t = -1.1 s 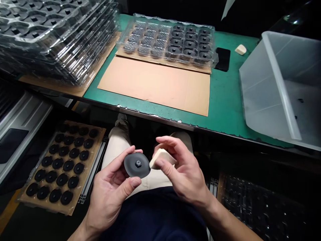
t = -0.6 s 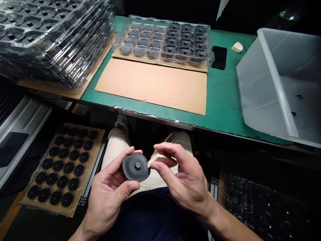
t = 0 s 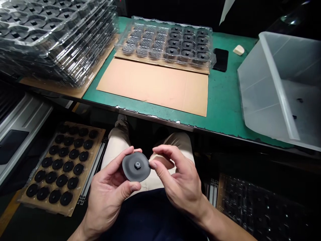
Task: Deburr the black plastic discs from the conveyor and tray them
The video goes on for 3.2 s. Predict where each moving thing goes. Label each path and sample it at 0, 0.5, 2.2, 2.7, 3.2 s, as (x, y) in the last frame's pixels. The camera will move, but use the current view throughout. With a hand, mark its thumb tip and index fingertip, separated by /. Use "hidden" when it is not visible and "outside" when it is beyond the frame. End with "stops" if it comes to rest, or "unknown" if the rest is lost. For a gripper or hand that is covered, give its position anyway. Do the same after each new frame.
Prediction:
black plastic disc: (136, 167) (137, 170) outside outside hidden
cream wedge-shaped deburring block: (160, 161) (161, 147) outside outside (229, 186)
right hand: (157, 158)/(157, 150) (157, 146)/(158, 141) outside outside (235, 191)/(228, 175)

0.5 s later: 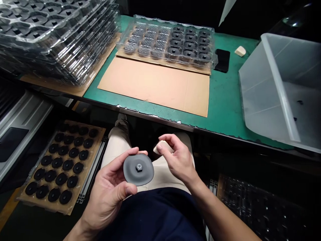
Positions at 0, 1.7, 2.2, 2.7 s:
black plastic disc: (138, 169) outside outside hidden
cream wedge-shaped deburring block: (162, 147) outside outside (229, 187)
right hand: (159, 146)/(160, 141) outside outside (236, 192)/(228, 176)

